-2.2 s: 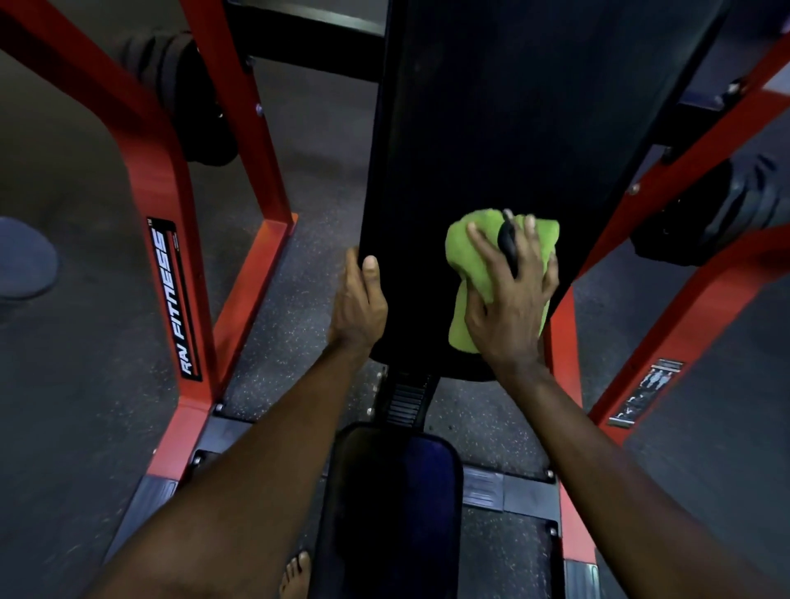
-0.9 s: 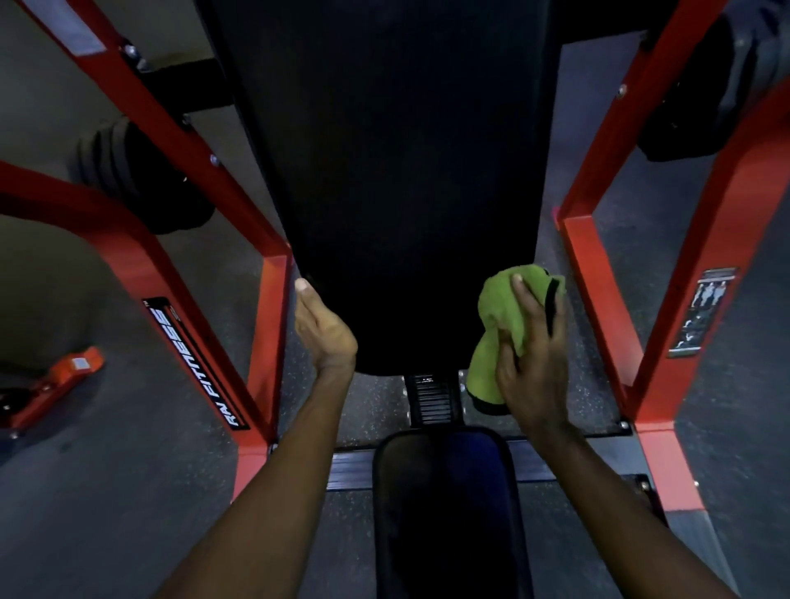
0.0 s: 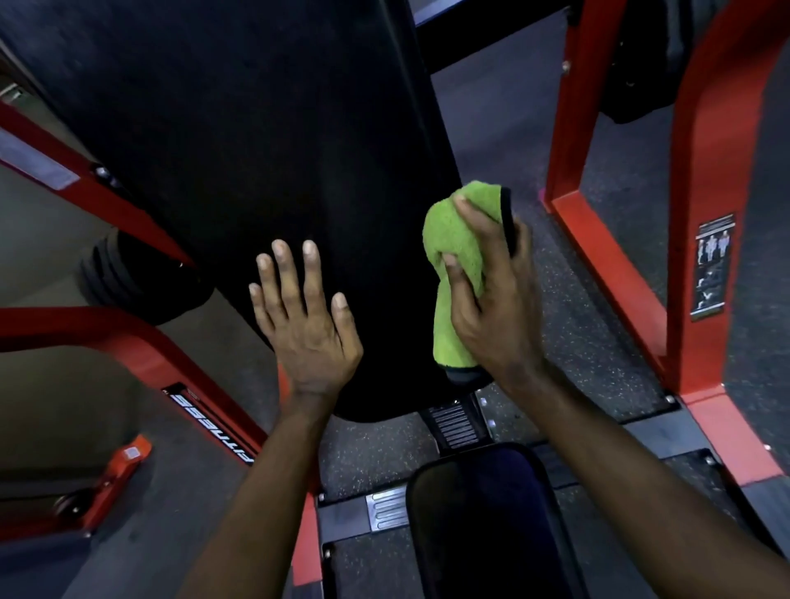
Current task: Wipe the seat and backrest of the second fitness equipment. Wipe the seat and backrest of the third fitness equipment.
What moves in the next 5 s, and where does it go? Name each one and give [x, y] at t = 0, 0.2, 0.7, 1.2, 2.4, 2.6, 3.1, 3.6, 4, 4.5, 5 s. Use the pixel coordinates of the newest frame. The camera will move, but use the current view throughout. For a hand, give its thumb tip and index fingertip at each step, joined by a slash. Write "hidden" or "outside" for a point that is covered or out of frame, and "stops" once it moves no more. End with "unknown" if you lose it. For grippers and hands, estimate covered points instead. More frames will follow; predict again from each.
green cleaning cloth with black trim: [464, 269] [488, 315] [450, 230] [488, 350] [377, 440] [370, 430] [373, 377] [315, 305] [300, 314] [275, 281] [43, 94]
left hand: [332, 293]/[295, 247] [332, 292]/[298, 248] [335, 293]/[300, 248] [335, 288]/[299, 244] [305, 353]/[292, 331] [300, 355]/[289, 332] [299, 351]/[290, 323] [285, 349]/[291, 325] [262, 339]/[290, 329] [139, 306]/[131, 277] outside
right hand: [453, 251]/[467, 197] [474, 301]/[494, 253] [438, 225]/[458, 163] [476, 335]/[510, 298] [371, 453]/[355, 409] [364, 447]/[337, 412] [369, 370]/[353, 339] [290, 307]/[267, 264] [288, 323]/[248, 278] [246, 204]/[249, 168] outside

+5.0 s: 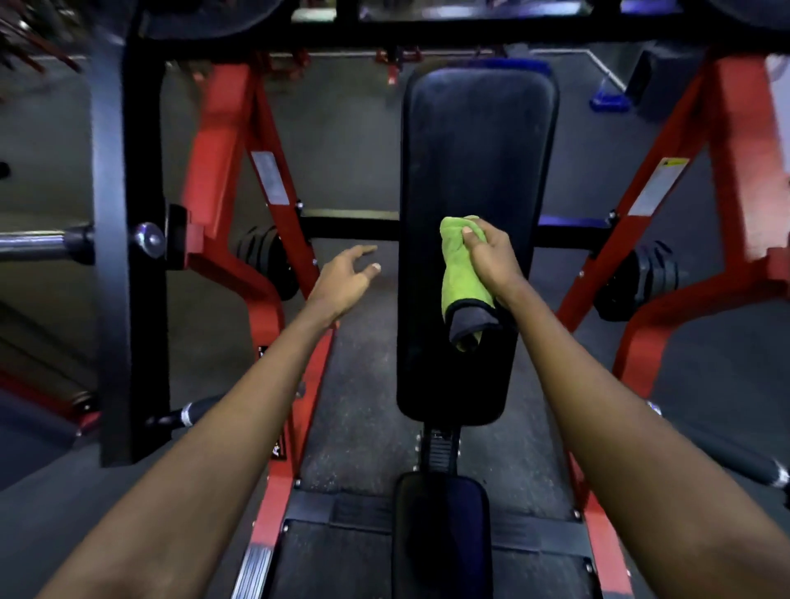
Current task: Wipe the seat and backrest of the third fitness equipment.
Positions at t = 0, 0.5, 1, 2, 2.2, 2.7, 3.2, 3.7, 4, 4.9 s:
green cleaning cloth with black trim: [465, 282] [406, 217] [161, 257] outside outside outside outside [20, 70] [44, 57] [133, 9]
left hand: [377, 266]/[375, 249] [264, 242]/[261, 218] outside outside outside outside outside outside outside outside
right hand: [462, 232]/[456, 227] [383, 152]/[378, 147] [75, 171]/[91, 169] outside outside outside outside outside/[1, 17] [10, 4]/[31, 15] outside

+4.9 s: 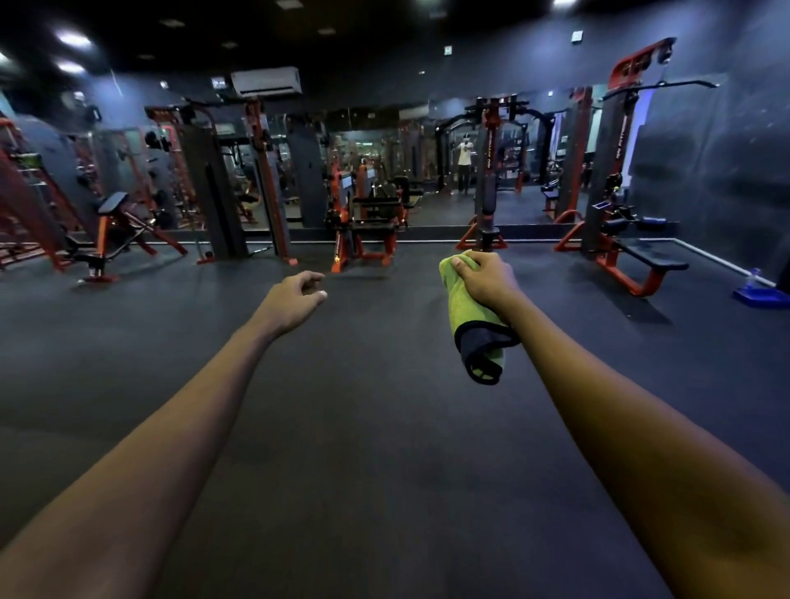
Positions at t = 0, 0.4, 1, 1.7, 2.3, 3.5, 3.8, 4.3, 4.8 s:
green cleaning cloth with black trim: [474, 317] [435, 273] [402, 233] [382, 207] [375, 197] [366, 187] [367, 185] [367, 187] [374, 201]
left hand: [325, 293]/[325, 280] [331, 251]/[331, 242] [335, 221]/[335, 216] [337, 201]/[338, 196] [339, 191]/[339, 187] [341, 187]/[342, 184] [345, 186]/[345, 184] [347, 189]/[348, 188] [357, 202]/[358, 201]
right hand: [455, 259]/[457, 264] [420, 229]/[423, 235] [393, 203]/[398, 205] [377, 187]/[378, 191] [371, 181]/[373, 183] [364, 177]/[365, 179] [364, 175]/[366, 177] [365, 179]/[366, 180] [372, 196]/[373, 197]

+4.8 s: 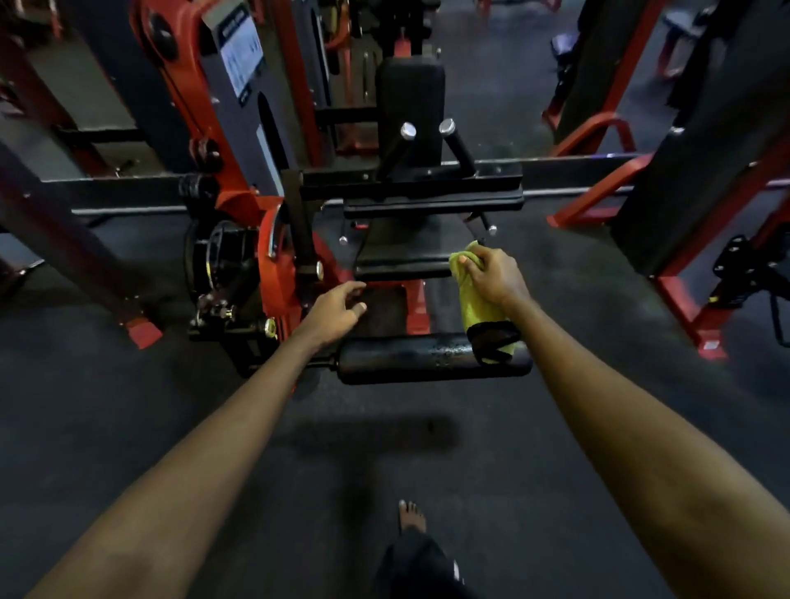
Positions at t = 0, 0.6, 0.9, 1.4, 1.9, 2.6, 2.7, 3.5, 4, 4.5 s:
green cleaning cloth with black trim: [484, 305] [463, 343] [458, 342] [447, 345] [385, 346] [353, 353] [356, 355] [423, 353] [448, 349] [447, 348]
left hand: [363, 310]/[364, 291] [374, 357]/[366, 339] [358, 342]/[358, 338] [354, 341]/[359, 339] [343, 341]/[352, 336] [338, 346]/[350, 338] [339, 343]/[350, 338] [348, 337]/[359, 337] [349, 338]/[357, 338] [368, 336]/[368, 336]
right hand: [464, 262]/[465, 264] [450, 330]/[461, 317] [447, 331]/[459, 320] [445, 338]/[456, 319] [369, 342]/[379, 326] [341, 359]/[347, 335] [353, 364]/[354, 338] [418, 356]/[427, 332] [453, 350]/[453, 329] [441, 349]/[446, 330]

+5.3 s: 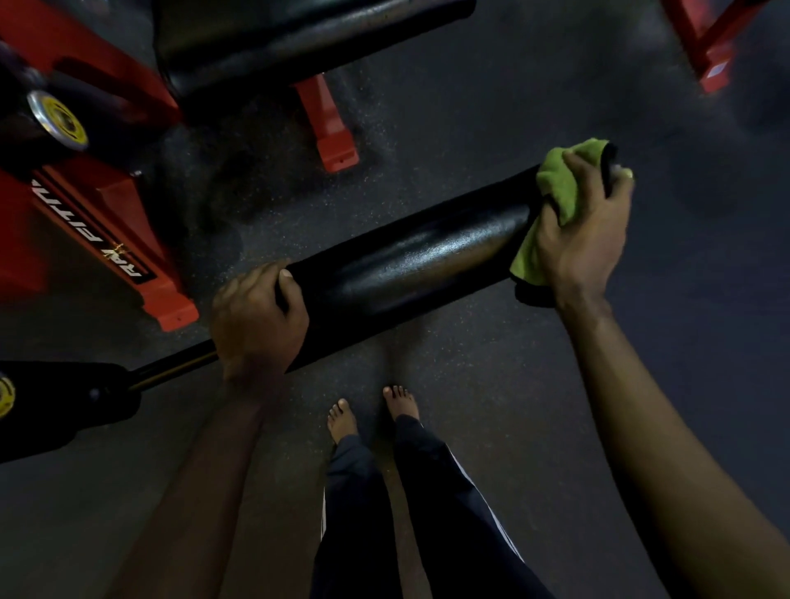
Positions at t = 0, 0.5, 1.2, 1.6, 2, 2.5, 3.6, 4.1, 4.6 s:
green cleaning cloth with black trim: [560, 210] [541, 218] [411, 266] [316, 308] [289, 343] [363, 308] [347, 322] [421, 282] [473, 245]
black cylindrical roller pad: [438, 257] [438, 257] [438, 257] [438, 257] [438, 257] [439, 256] [436, 263] [432, 262] [419, 262]
left hand: [275, 272]/[279, 272] [275, 273]/[278, 272] [273, 259]/[291, 259] [246, 276]/[275, 275] [247, 278]/[277, 283] [255, 279]/[273, 267] [258, 280]/[274, 271] [275, 270]/[277, 255] [385, 243]/[371, 224]
right hand: [553, 202]/[576, 155] [512, 219]/[530, 171] [399, 269]/[398, 216] [290, 329]/[280, 271] [280, 381]/[245, 331] [345, 329]/[352, 276] [339, 347]/[337, 294] [406, 295]/[419, 237] [451, 258]/[466, 206]

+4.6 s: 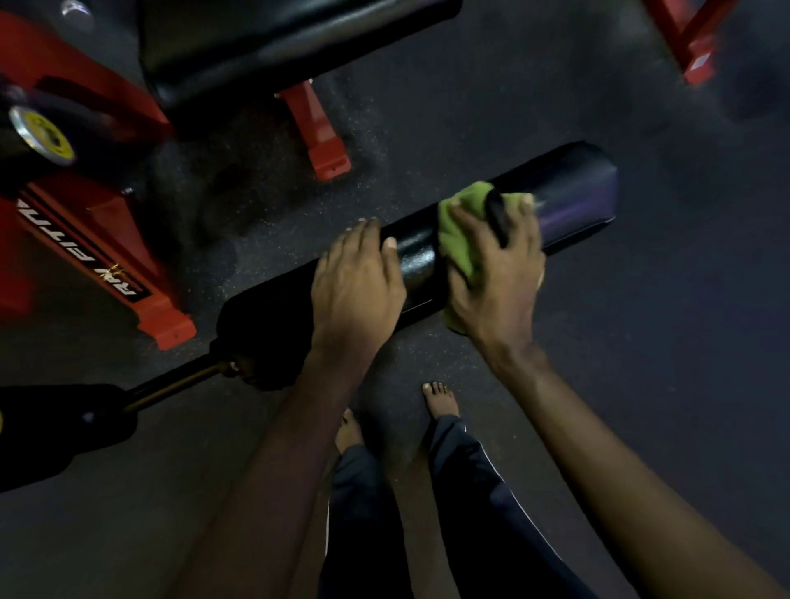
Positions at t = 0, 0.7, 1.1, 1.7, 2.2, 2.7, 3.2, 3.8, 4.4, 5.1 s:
green cleaning cloth with black trim: [475, 241] [546, 200] [576, 202] [549, 209] [505, 226] [435, 266] [328, 315] [304, 344] [387, 308] [569, 220]
left hand: [386, 243]/[369, 226] [408, 226]/[395, 219] [397, 215]/[389, 232] [423, 232]/[399, 218] [410, 212]/[400, 207] [258, 283]/[269, 272] [230, 291]/[265, 287] [232, 283]/[271, 288] [263, 290]/[267, 279] [393, 253]/[368, 234]
right hand: [454, 255]/[466, 201] [544, 204]/[539, 147] [563, 204]/[576, 149] [526, 241]/[536, 177] [488, 254]/[492, 187] [407, 297]/[398, 233] [318, 351]/[290, 288] [318, 386]/[260, 340] [390, 339]/[366, 283] [567, 239]/[574, 171]

